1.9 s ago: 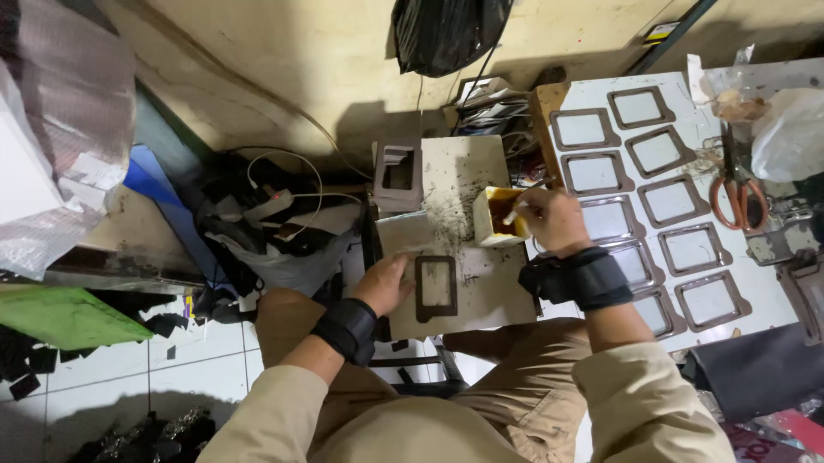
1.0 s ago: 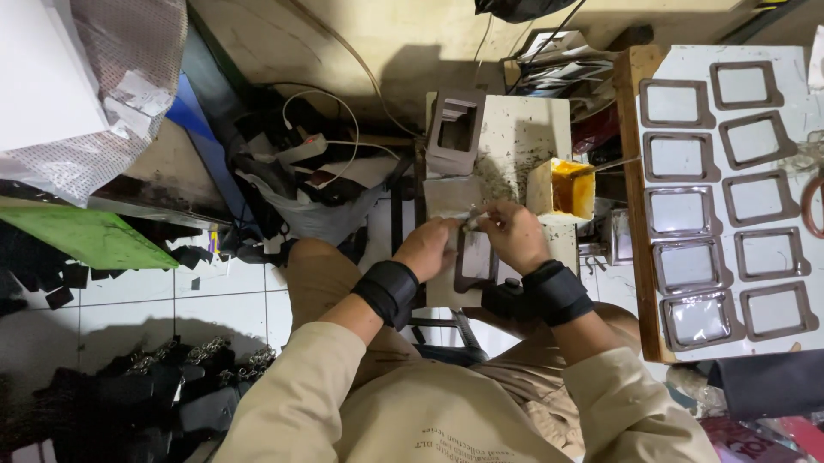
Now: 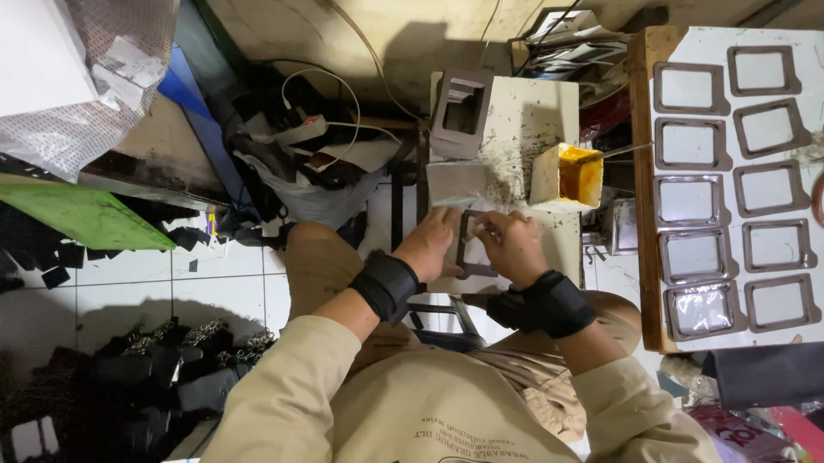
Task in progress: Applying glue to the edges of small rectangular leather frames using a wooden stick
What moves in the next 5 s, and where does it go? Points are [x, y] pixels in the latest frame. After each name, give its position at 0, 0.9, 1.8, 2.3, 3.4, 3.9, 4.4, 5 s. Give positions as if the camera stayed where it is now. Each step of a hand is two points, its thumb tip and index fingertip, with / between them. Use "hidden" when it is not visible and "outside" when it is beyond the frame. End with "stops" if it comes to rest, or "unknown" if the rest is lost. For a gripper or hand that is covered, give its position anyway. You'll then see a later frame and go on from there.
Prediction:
wooden glue stick: [478, 229] [477, 246] [458, 232] [455, 234] [500, 243] [560, 225] [571, 223] [572, 214]
left hand: [477, 267]/[459, 203] [446, 255]/[458, 205] [449, 242]/[449, 227] [450, 241]/[448, 228] [444, 238]/[443, 225] [496, 224]/[506, 220] [455, 201]/[472, 188] [450, 205]/[460, 192]
right hand: [478, 231]/[478, 224] [479, 253]/[473, 239] [466, 236]/[464, 229] [464, 236]/[461, 234] [500, 245]/[497, 243] [561, 229]/[570, 220] [574, 227]/[582, 221] [575, 217]/[583, 209]

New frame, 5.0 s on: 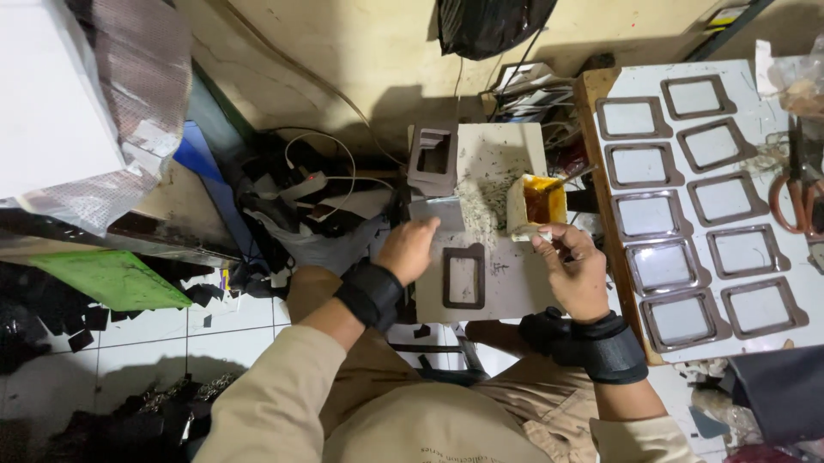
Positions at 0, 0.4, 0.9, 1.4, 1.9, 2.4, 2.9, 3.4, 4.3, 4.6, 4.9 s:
wooden glue stick: [530, 237] [531, 237] [535, 236] [554, 220] [545, 204] [540, 205] [549, 212] [544, 223] [517, 231] [522, 238] [530, 246]
clear plastic sheet: [436, 215] [436, 215] [439, 221] [442, 224] [449, 225] [451, 221] [453, 229] [469, 251] [473, 247] [474, 238] [482, 235]
left hand: [429, 241]/[438, 229] [434, 234]/[425, 212] [437, 246]/[428, 224] [445, 237]/[443, 217] [448, 236]/[455, 212] [448, 231]/[456, 207] [461, 238]/[471, 222] [485, 268]/[496, 258] [482, 263]/[495, 255] [480, 259]/[494, 249] [479, 254]/[495, 246]
right hand: [533, 239]/[540, 231] [534, 238]/[541, 229] [534, 237]/[540, 230] [556, 224]/[563, 216] [547, 206]/[551, 197] [545, 205]/[545, 194] [551, 209]/[543, 198] [549, 220]/[550, 210] [523, 234]/[517, 221] [528, 242]/[525, 228] [528, 251]/[527, 236]

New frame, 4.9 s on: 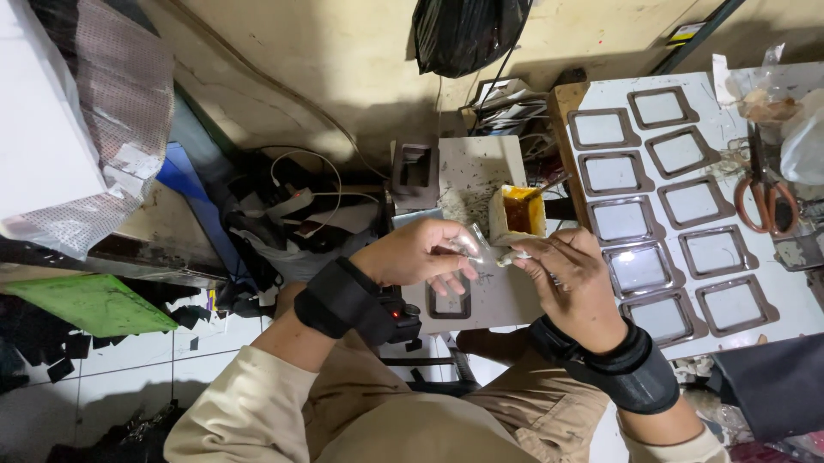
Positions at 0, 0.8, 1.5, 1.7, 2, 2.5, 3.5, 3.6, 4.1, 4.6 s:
wooden glue stick: [514, 256] [518, 222] [505, 247] [500, 257] [496, 266] [524, 258] [530, 223] [535, 224] [495, 225] [483, 228]
clear plastic sheet: [467, 247] [468, 233] [463, 229] [462, 229] [460, 230] [452, 218] [442, 241] [448, 234] [462, 249] [454, 250]
left hand: [465, 266]/[480, 257] [470, 244]/[472, 226] [468, 237]/[469, 221] [466, 234]/[466, 217] [464, 229]/[463, 214] [456, 226]/[445, 218] [445, 245]/[444, 226] [450, 245]/[449, 229] [462, 269]/[473, 247] [456, 269]/[471, 246]
right hand: [512, 261]/[510, 247] [520, 224]/[526, 211] [506, 249]/[509, 238] [505, 261]/[506, 250] [501, 273]/[503, 261] [534, 266]/[533, 258] [531, 215]/[530, 207] [537, 220]/[534, 211] [498, 230]/[493, 215] [488, 230]/[480, 224]

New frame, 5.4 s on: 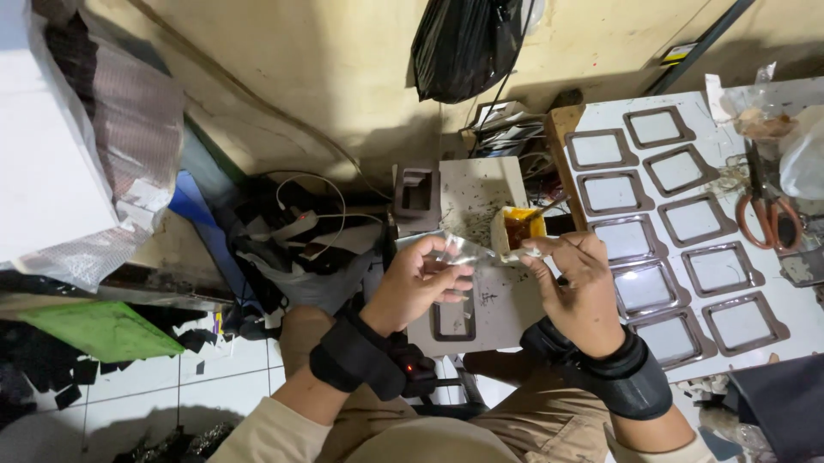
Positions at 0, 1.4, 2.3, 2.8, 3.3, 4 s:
wooden glue stick: [520, 253] [485, 283] [501, 280] [489, 281] [504, 294] [548, 286]
left hand: [459, 272]/[459, 252] [451, 252]/[448, 234] [449, 251]/[444, 236] [448, 253]/[445, 239] [445, 250]/[441, 235] [448, 256]/[442, 242]
right hand: [525, 258]/[524, 249] [491, 290]/[491, 279] [509, 287]/[511, 276] [494, 288]/[490, 277] [512, 304]/[509, 295] [545, 288]/[544, 279]

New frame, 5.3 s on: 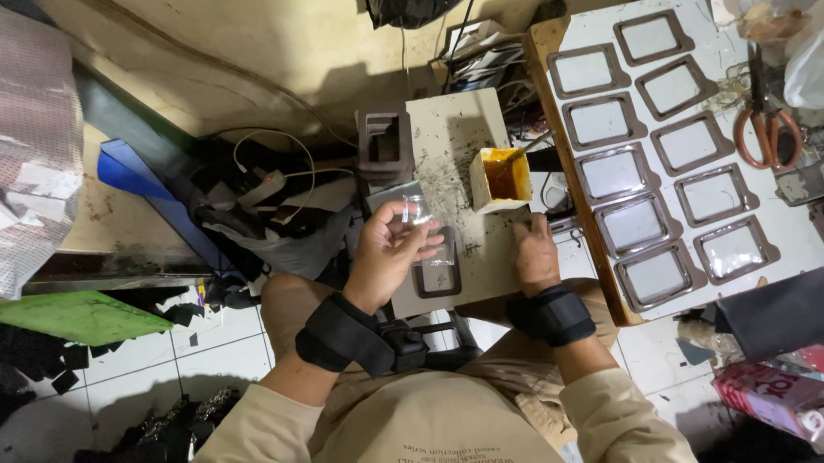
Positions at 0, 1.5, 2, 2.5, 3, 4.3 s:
wooden glue stick: [530, 217] hidden hidden hidden [504, 250] [504, 250]
clear plastic sheet: [415, 220] [431, 235] [432, 249] [442, 263] stops
left hand: [426, 229]/[419, 209] [429, 230]/[422, 212] [432, 242]/[425, 219] [388, 216]/[413, 229] [422, 256]/[421, 249] [422, 260]/[420, 264]
right hand: [516, 239]/[516, 237] [483, 232]/[486, 223] [459, 250]/[461, 243] [469, 259]/[470, 257] [468, 259]/[471, 256] [460, 256]/[463, 253]

